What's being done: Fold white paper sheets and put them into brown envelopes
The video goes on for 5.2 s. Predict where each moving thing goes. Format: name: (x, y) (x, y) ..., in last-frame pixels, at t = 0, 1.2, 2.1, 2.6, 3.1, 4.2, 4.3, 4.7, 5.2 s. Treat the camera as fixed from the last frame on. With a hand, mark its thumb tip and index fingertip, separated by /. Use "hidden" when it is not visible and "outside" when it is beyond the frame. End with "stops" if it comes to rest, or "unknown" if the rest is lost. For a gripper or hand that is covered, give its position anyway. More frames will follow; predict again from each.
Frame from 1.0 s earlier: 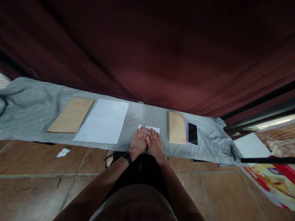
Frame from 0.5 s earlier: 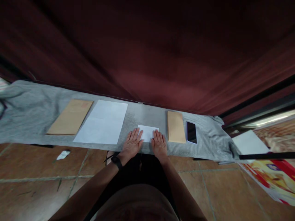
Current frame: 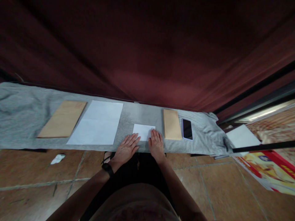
left hand: (138, 147)/(140, 139) (146, 138)/(147, 129) (141, 135)/(140, 126) (138, 133)/(136, 128) unknown
right hand: (150, 140)/(150, 131) (150, 142)/(149, 136) (150, 135)/(153, 128) (151, 135)/(155, 128) (145, 141)/(146, 131) (157, 138)/(156, 133) (156, 138)/(156, 133) (149, 139)/(148, 131) (148, 135)/(148, 129)

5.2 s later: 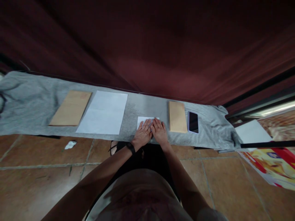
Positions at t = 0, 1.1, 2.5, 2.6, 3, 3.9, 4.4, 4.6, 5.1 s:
folded white paper: (148, 125) (148, 124) (149, 123) (149, 124) (149, 124) (157, 117) (152, 123) stops
left hand: (152, 132)/(153, 124) (150, 130)/(150, 121) (156, 126)/(158, 118) (152, 127)/(153, 119) (142, 129)/(141, 120) (140, 119)/(143, 115) (143, 125)/(138, 116) (140, 124)/(136, 113) (140, 123)/(139, 113)
right hand: (153, 127)/(152, 121) (152, 126)/(156, 119) (155, 137)/(154, 130) (155, 137)/(154, 130) (155, 137)/(156, 129) (157, 125)/(153, 123) (160, 128)/(160, 130) (162, 130)/(163, 128) (152, 127)/(151, 121)

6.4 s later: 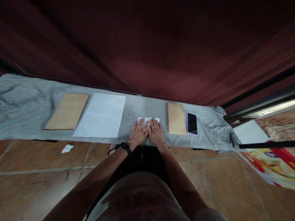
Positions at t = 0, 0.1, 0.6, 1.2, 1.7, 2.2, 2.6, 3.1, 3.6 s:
left hand: (147, 131)/(148, 122) (147, 131)/(147, 122) (143, 129)/(141, 120) (148, 129)/(148, 120) (147, 130)/(146, 121) (144, 130)/(142, 121) (141, 131)/(141, 122) (141, 137)/(144, 129) (142, 138)/(145, 132)
right hand: (149, 129)/(150, 121) (149, 129)/(151, 121) (151, 129)/(155, 121) (153, 128)/(154, 121) (150, 127)/(151, 120) (153, 128)/(156, 121) (154, 129)/(155, 122) (144, 128)/(144, 121) (147, 133)/(146, 126)

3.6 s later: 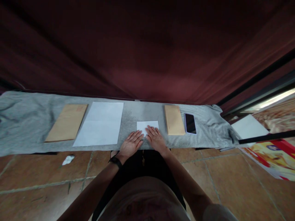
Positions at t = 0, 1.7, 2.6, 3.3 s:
brown envelope: (68, 123) (57, 129) (132, 137) (138, 138)
left hand: (141, 142)/(144, 136) (81, 135)/(76, 136) (144, 154)/(143, 156) (140, 148)/(145, 131)
right hand: (146, 137)/(145, 130) (147, 137)/(146, 130) (150, 138)/(148, 138) (155, 140)/(153, 139)

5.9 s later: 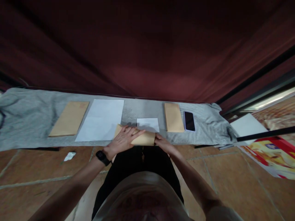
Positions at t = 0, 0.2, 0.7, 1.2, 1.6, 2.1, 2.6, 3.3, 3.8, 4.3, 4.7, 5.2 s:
folded white paper: (148, 125) (148, 125) (148, 125) (149, 124) (148, 129) (148, 129) (150, 129) (152, 129) (153, 128) (157, 129) hidden hidden
brown envelope: (135, 136) (126, 132) (114, 133) (115, 132) (115, 132) (118, 132) (129, 131) (131, 131) (131, 130) (137, 126) (142, 122) (145, 120)
left hand: (133, 143)/(144, 131) (126, 138)/(132, 123) (115, 141)/(117, 124) (115, 141)/(118, 124) (116, 140)/(118, 123) (119, 140)/(122, 123) (129, 140)/(132, 122) (131, 139)/(134, 122) (132, 138)/(134, 122) (133, 134)/(136, 119) (137, 134)/(130, 126) (148, 131)/(145, 129)
right hand: (151, 138)/(148, 136) (157, 129)/(156, 127) (152, 128)/(159, 123) (156, 125)/(155, 124) (156, 129)/(153, 128) (152, 130)/(152, 134) (147, 130)/(144, 134) (148, 132)/(145, 133) (149, 133)/(150, 130) (151, 131)/(151, 133) (154, 129)/(155, 131) (154, 133)/(154, 133)

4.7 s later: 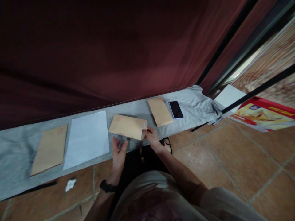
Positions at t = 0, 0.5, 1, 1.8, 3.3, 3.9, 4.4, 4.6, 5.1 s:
left hand: (126, 141)/(117, 135) (136, 134)/(133, 133) (128, 134)/(124, 129) (133, 113)/(133, 107) (139, 147)/(140, 136) (138, 148)/(140, 136) (138, 148)/(139, 136) (139, 147)/(139, 137) (133, 144)/(136, 138)
right hand: (142, 130)/(143, 131) (143, 134)/(143, 134) (144, 135)/(140, 131) (141, 138)/(137, 134) (142, 133)/(136, 130) (125, 120)/(120, 116) (125, 129)/(119, 125) (128, 133)/(121, 131) (136, 140)/(132, 136)

